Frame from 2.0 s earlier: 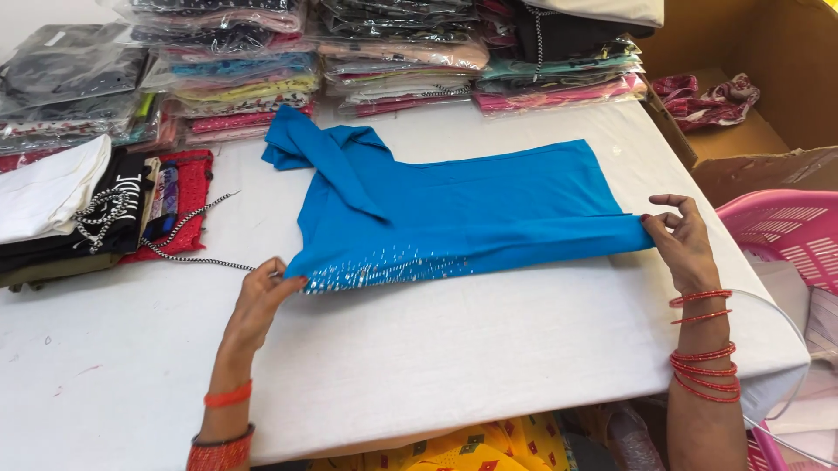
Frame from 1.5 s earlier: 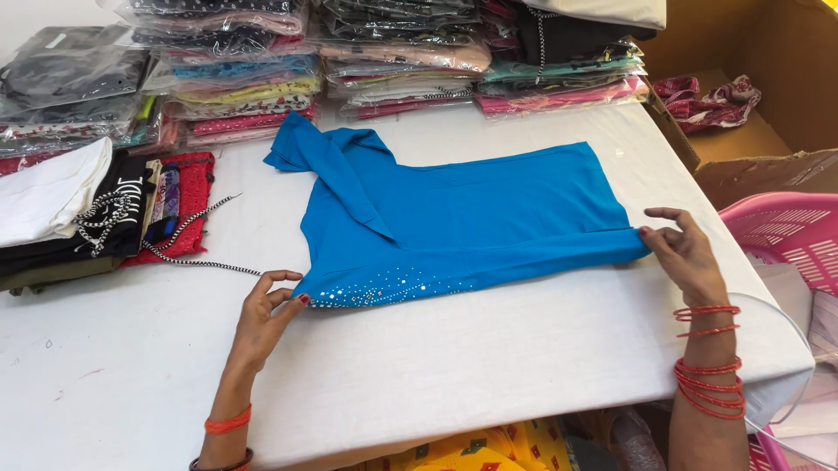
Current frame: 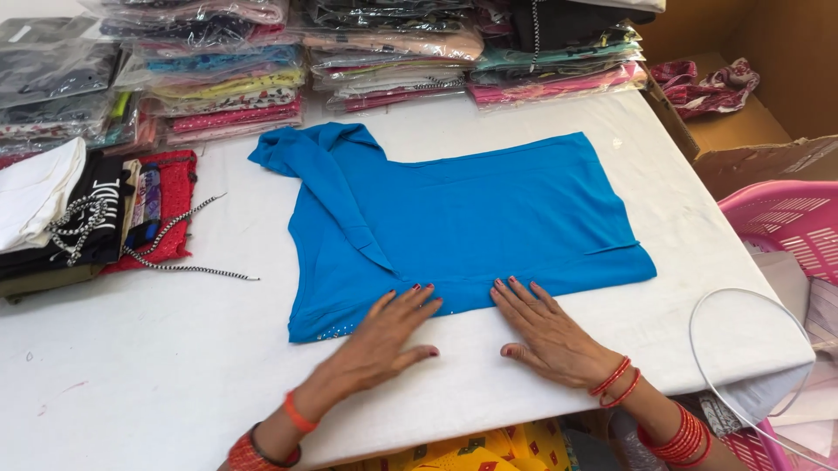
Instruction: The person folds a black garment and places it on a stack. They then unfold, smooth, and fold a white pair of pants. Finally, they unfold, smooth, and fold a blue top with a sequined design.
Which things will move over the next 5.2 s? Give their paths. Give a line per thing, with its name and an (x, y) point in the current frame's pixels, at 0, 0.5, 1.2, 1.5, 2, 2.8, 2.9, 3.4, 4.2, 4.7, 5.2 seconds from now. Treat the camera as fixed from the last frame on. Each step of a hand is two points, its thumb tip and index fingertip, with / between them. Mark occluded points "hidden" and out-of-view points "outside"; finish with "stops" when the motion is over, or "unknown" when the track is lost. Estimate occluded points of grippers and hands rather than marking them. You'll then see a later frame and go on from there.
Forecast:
left hand: (433, 353)/(433, 304) (395, 292)/(396, 276) (416, 276)/(410, 270) (416, 272)/(411, 260) (329, 306)/(320, 285) (315, 301)/(297, 277) (332, 306)/(320, 283) (402, 350)/(409, 304) (351, 342)/(347, 318) (383, 303)/(378, 300) (381, 308)/(376, 308)
right hand: (510, 340)/(503, 283) (602, 258)/(601, 232) (609, 227)/(598, 220) (609, 230)/(596, 211) (563, 276)/(563, 232) (560, 292)/(560, 248) (558, 294)/(558, 248) (477, 340)/(463, 289) (499, 332)/(477, 288) (295, 178)/(288, 170) (273, 158)/(262, 158)

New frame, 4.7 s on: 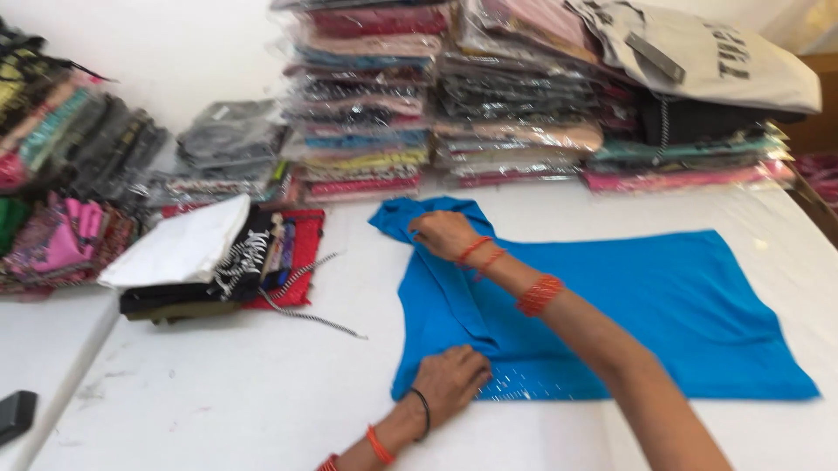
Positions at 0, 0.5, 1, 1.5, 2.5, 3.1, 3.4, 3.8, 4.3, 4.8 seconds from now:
blue sequined top: (589, 307) (580, 313) (569, 311) (580, 313) (583, 301) (587, 312) (596, 312) stops
left hand: (487, 376)/(481, 371) (485, 381)/(479, 379) (477, 367)/(472, 364) (469, 351)/(481, 349) (449, 351)/(461, 340) (434, 360)/(438, 357) (514, 341)/(522, 319) (537, 341)/(540, 302) (506, 327)/(496, 289) (488, 379)/(479, 329)
right hand: (418, 239)/(412, 231) (399, 218)/(390, 217) (532, 152)/(523, 158) (559, 174)/(541, 149) (682, 357)/(677, 340) (710, 347)/(691, 343) (602, 276)/(589, 259) (556, 363)/(559, 313) (635, 323)/(654, 287) (644, 334)/(648, 294)

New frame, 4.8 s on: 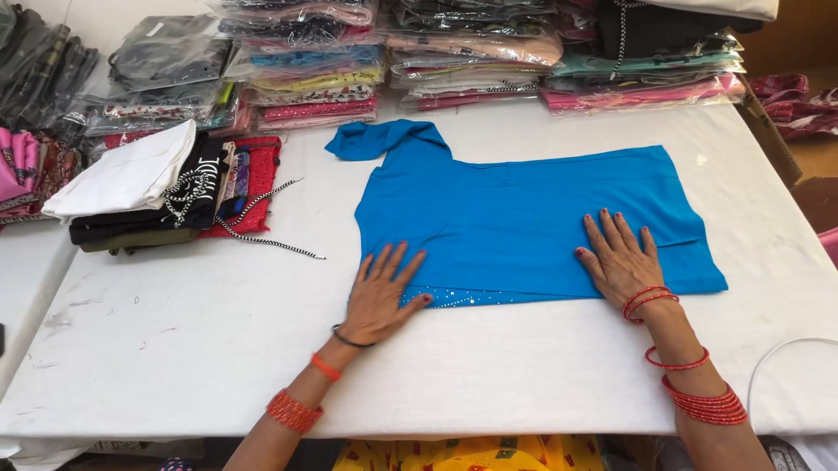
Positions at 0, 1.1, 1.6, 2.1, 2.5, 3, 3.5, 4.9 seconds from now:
blue sequined top: (526, 226) (524, 232) (532, 237) (530, 259) (526, 264) (512, 253) (514, 242) (528, 247)
left hand: (431, 301)/(425, 256) (419, 169)/(387, 153) (414, 154)/(393, 160) (387, 221)/(385, 222) (382, 251)/(374, 248) (393, 242)/(381, 220) (402, 250)/(391, 233) (396, 238)/(386, 230)
right hand: (577, 255)/(585, 219) (632, 178)/(629, 149) (635, 182)/(640, 167) (663, 236)/(660, 228) (655, 266)/(648, 255) (522, 251)/(511, 210) (604, 206)/(592, 180) (369, 95)/(373, 102)

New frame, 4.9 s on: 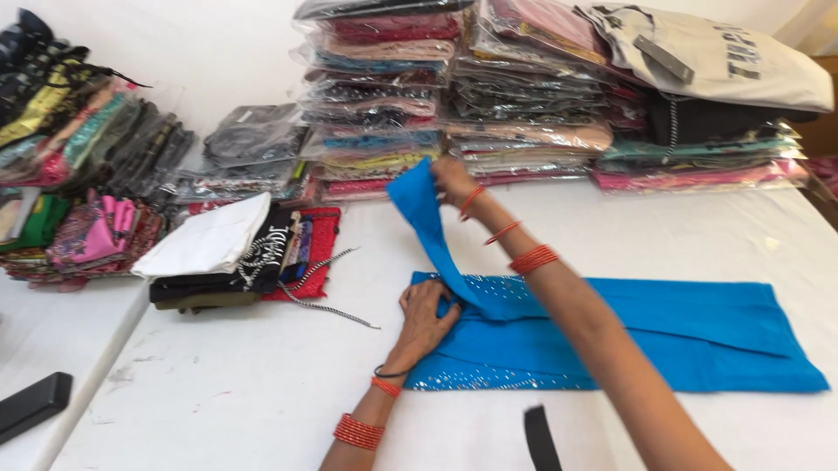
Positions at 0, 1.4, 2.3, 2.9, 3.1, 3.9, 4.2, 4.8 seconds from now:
left hand: (458, 309)/(448, 300) (445, 285)/(442, 295) (447, 287)/(452, 292) (444, 287)/(450, 292) (441, 287)/(444, 296) (432, 289)/(444, 290) (432, 290)/(440, 282) (443, 294)/(444, 289)
right hand: (431, 167)/(434, 173) (661, 312)/(649, 300) (614, 441)/(622, 414) (637, 396)/(643, 383) (659, 314)/(674, 287) outside/(502, 450) (658, 313)/(649, 278) (703, 309)/(693, 283)

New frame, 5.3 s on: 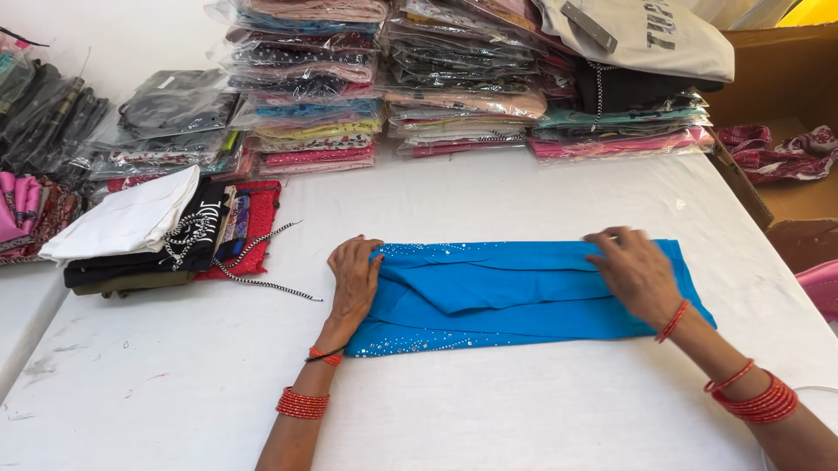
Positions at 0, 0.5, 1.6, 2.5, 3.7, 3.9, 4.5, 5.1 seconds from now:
blue sequined top: (521, 294) (531, 291) (520, 287) (515, 288) (495, 289) (496, 288) (428, 295) (431, 290)
left hand: (382, 258)/(381, 245) (384, 261)/(384, 260) (439, 279)/(436, 245) (444, 271)/(435, 237) (543, 299)/(517, 263) (522, 285)/(522, 264) (444, 325)/(475, 323) (426, 282)/(424, 267)
right hand: (584, 266)/(580, 245) (460, 316)/(446, 311) (603, 262)/(605, 224) (622, 265)/(670, 277) (604, 274)/(617, 251) (600, 247)/(597, 239) (409, 269)/(429, 245) (451, 267)/(459, 246)

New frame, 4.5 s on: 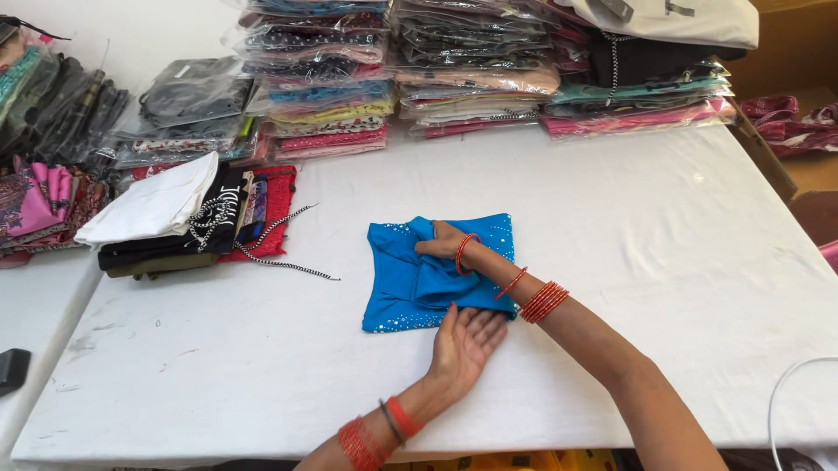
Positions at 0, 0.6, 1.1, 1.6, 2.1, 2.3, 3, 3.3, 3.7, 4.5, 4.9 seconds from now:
blue sequined top: (435, 275) (438, 268) (428, 263) (439, 272) (447, 273) (447, 274) (455, 161) (476, 213) (482, 228) stops
left hand: (451, 302)/(482, 300) (433, 259)/(431, 245) (367, 269)/(346, 245) (393, 243)/(386, 232) (412, 247)/(405, 222) (397, 231)/(391, 213) (389, 166)/(379, 159) (414, 246)/(423, 244) (419, 272)/(434, 272) (482, 221)/(473, 194) (482, 220)/(473, 193)
right hand: (415, 249)/(435, 225) (458, 244)/(466, 224) (504, 295)/(492, 284) (492, 274)/(488, 254) (487, 256)/(500, 216) (494, 228)/(513, 196) (524, 156)/(527, 140) (556, 232)/(543, 228) (565, 249)/(556, 248) (501, 218)/(515, 187) (501, 218)/(514, 187)

